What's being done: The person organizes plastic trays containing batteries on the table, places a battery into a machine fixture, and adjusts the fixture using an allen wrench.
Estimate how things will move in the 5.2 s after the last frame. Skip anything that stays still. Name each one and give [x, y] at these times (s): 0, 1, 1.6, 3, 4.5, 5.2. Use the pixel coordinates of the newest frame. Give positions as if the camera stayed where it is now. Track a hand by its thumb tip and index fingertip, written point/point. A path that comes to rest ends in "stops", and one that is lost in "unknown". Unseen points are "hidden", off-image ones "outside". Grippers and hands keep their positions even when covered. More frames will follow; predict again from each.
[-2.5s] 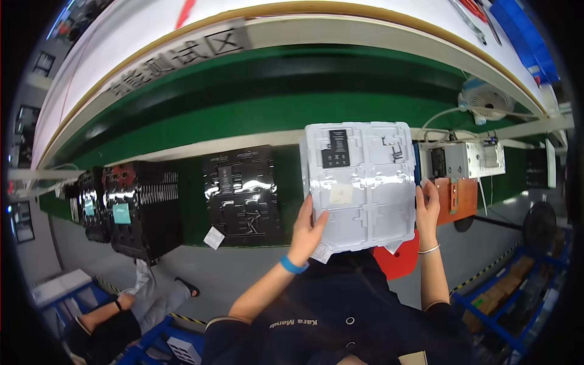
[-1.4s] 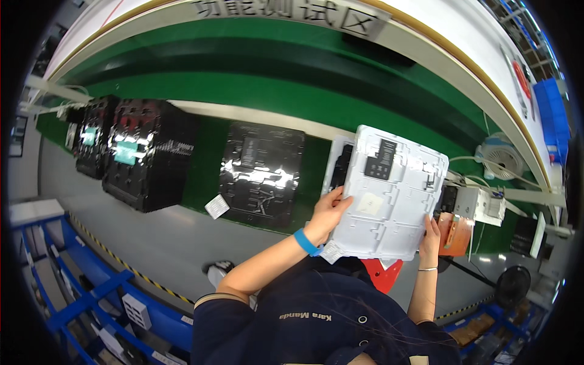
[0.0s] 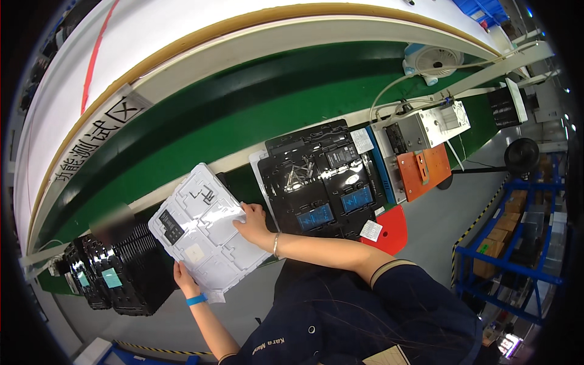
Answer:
white plastic tray with one battery: [210, 233] [251, 263] stops
black tray with three batteries: [319, 190] [314, 193] [311, 192] [216, 241] [222, 235] [222, 235]
left hand: [179, 261]/[178, 256] [274, 212]/[263, 201] [267, 216]/[263, 205] [188, 273]/[180, 267] [258, 239]/[249, 221] [295, 260]/[302, 245]
right hand: [233, 223]/[243, 203] [367, 185]/[371, 175] [371, 185]/[368, 177] [260, 230]/[262, 215] [381, 190]/[382, 182] [365, 265]/[365, 270]

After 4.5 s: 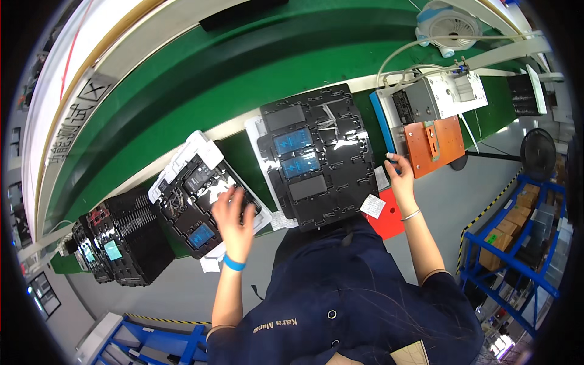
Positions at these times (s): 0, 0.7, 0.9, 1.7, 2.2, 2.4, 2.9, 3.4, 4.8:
large black tray with a row of four batteries: [318, 157] [318, 157] [318, 157] [318, 157] [315, 156] [319, 151] [305, 154] [294, 158] [254, 170]
left hand: [250, 210]/[241, 192] [290, 233]/[297, 218] [292, 234]/[300, 217] [266, 117]/[260, 100] [274, 109]/[267, 108] [274, 107]/[271, 109] [242, 115]/[247, 113] [209, 132]/[214, 129] [183, 156]/[180, 146]
right hand: [386, 163]/[388, 155] [369, 242]/[369, 248] unknown

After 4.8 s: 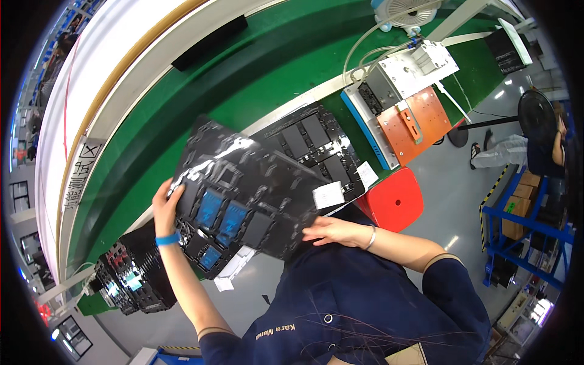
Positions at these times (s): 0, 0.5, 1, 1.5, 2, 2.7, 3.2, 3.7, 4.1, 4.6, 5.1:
large black tray with a row of four batteries: [245, 190] [311, 163] [291, 166] [193, 226] [207, 231] [231, 224] stops
left hand: [181, 188]/[178, 179] [262, 129]/[260, 124] [237, 146]/[234, 135] [173, 258]/[167, 253] [188, 273]/[186, 270] [174, 260]/[155, 257] [178, 250]/[159, 243] [182, 246]/[164, 237] [188, 231]/[170, 218] [274, 195]/[268, 174] [269, 157]/[264, 143]
right hand: [305, 231]/[304, 231] [338, 211]/[328, 219] [341, 209]/[334, 212] [241, 202]/[244, 192] [227, 217]/[237, 203] [303, 253]/[300, 239] [305, 251]/[303, 238] [381, 244]/[360, 236] [482, 276]/[471, 287] [519, 306]/[492, 329] [471, 344]/[456, 337]

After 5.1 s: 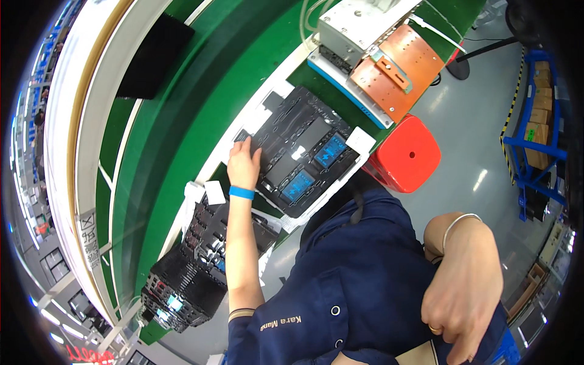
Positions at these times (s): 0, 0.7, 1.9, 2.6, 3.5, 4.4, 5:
black tray with two blue and two gray batteries: [301, 152] [297, 155] [222, 245] [221, 239] [225, 239] [232, 234] [234, 225]
left hand: [258, 150]/[248, 139] [253, 163]/[245, 155] [221, 280]/[217, 274] [217, 276]/[212, 270] [218, 273]/[211, 266] [222, 270]/[213, 263] [220, 260]/[211, 252]
right hand: [477, 352]/[464, 339] [365, 192]/[360, 194] [358, 141]/[363, 128] [359, 140]/[361, 139] stops

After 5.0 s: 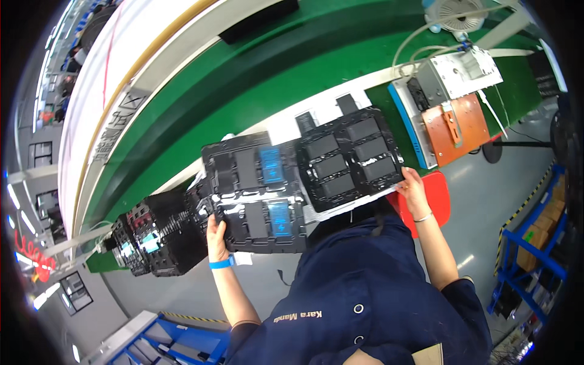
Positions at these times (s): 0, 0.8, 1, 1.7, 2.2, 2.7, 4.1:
black tray with two blue and two gray batteries: [255, 194] [341, 164] [344, 163] [343, 159] [346, 158] [350, 162] [345, 158]
black tray with six gray batteries: [349, 159] [371, 115] [373, 116] hidden hidden hidden hidden
left hand: [222, 222]/[216, 211] [284, 165]/[282, 154] [289, 158]/[288, 148] [306, 145]/[307, 134] [314, 141]/[316, 130] [316, 144]/[314, 129] [291, 162]/[287, 142]
right hand: [403, 169]/[402, 170] [411, 166]/[397, 168] [412, 167]/[397, 169] [412, 169]/[397, 170] [419, 168]/[397, 170] [393, 179]/[393, 173] [403, 166]/[390, 159]

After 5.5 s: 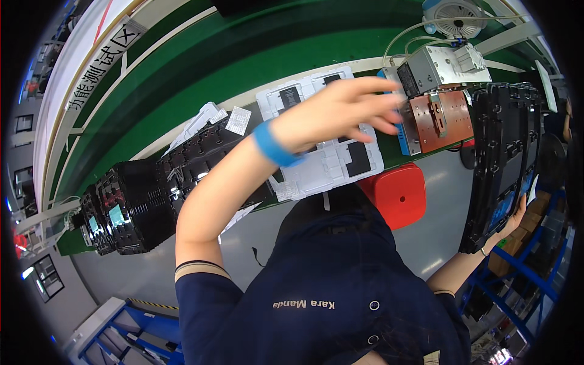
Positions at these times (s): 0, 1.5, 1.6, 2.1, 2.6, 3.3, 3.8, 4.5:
black tray with two blue and two gray batteries: [504, 164] [504, 159] [502, 168] [502, 170] [496, 145] [481, 66] [453, 53] [449, 93]
white plastic tray with five batteries: [319, 146] [332, 123] [330, 122] [321, 121] [243, 135] [216, 198] [237, 208] [126, 64]
left hand: [395, 99]/[393, 92] [292, 134]/[295, 140] [296, 131]/[295, 135] [272, 125]/[271, 118] [197, 141]/[201, 122] [173, 189]/[173, 167] [181, 216]/[174, 195] [66, 143]/[73, 134]
right hand: [520, 197]/[517, 178] [519, 199]/[516, 186] [518, 201]/[516, 188] [518, 204]/[516, 189] [520, 187]/[513, 170] [506, 107]/[495, 96] [474, 73]/[463, 64] [487, 114]/[474, 97]

